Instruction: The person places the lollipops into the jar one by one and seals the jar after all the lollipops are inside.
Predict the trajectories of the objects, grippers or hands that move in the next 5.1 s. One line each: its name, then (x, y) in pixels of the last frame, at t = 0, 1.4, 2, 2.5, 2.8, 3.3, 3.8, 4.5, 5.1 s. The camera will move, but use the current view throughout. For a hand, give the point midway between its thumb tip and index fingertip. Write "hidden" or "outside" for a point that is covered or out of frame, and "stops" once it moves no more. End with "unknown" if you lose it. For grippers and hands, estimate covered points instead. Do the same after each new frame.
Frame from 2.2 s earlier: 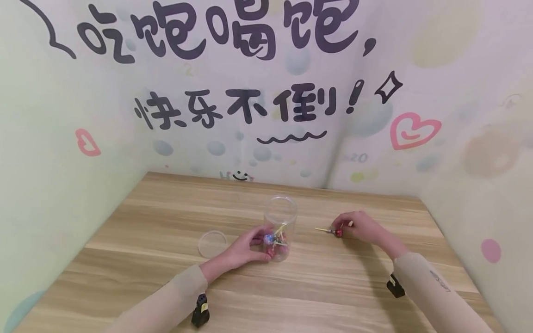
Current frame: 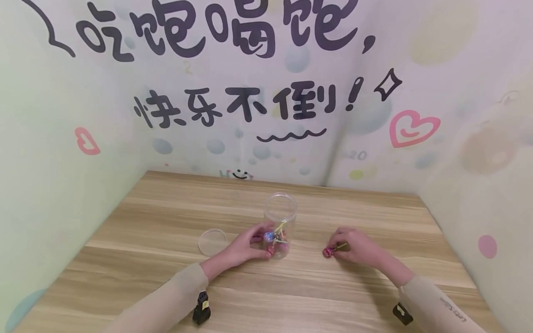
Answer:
red lollipop with yellow stick: (331, 251) (319, 216) (302, 192) (285, 193) (278, 200) (273, 207) (273, 211) (272, 209) hidden
right hand: (329, 252) (323, 217) (308, 192) (292, 191) (285, 199) (279, 205) (278, 207) (276, 206) (277, 201)

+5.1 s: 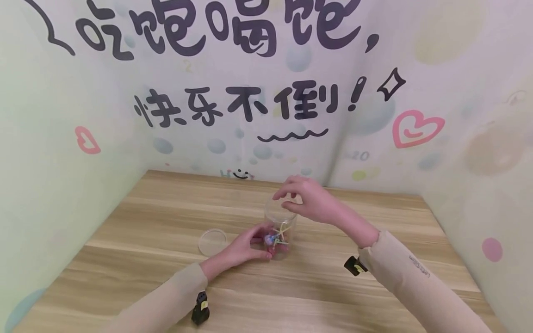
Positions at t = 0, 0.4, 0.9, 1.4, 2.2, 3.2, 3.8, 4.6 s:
clear round plastic jar lid: (212, 242) (212, 242) (212, 242) (212, 242) (212, 242) (212, 242) (211, 243) (212, 228)
left hand: (272, 239) (272, 239) (272, 239) (272, 239) (261, 234) (213, 237) (215, 243) (217, 226)
right hand: (277, 202) (288, 193) (300, 202) (301, 218) (291, 234) (279, 243) stops

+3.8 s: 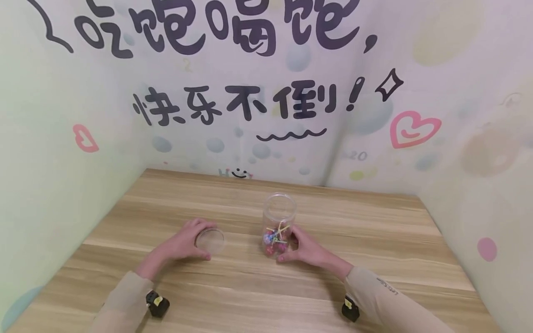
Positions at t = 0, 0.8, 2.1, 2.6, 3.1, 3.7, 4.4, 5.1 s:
clear round plastic jar lid: (210, 241) (210, 227) (239, 201) (261, 193) (278, 200) (280, 204) stops
left hand: (214, 241) (215, 225) (243, 202) (264, 193) (280, 199) (282, 205) stops

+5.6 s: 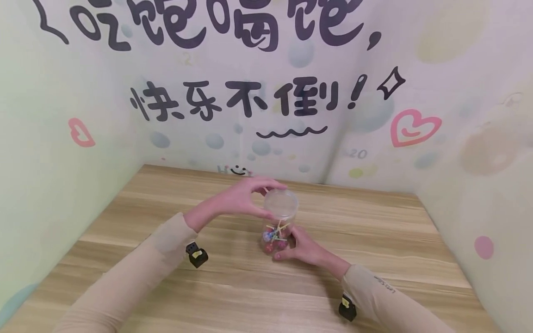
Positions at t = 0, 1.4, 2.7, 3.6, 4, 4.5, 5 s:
left hand: (280, 204) (276, 202) (275, 204) (271, 201) (273, 202) (271, 198) (274, 204)

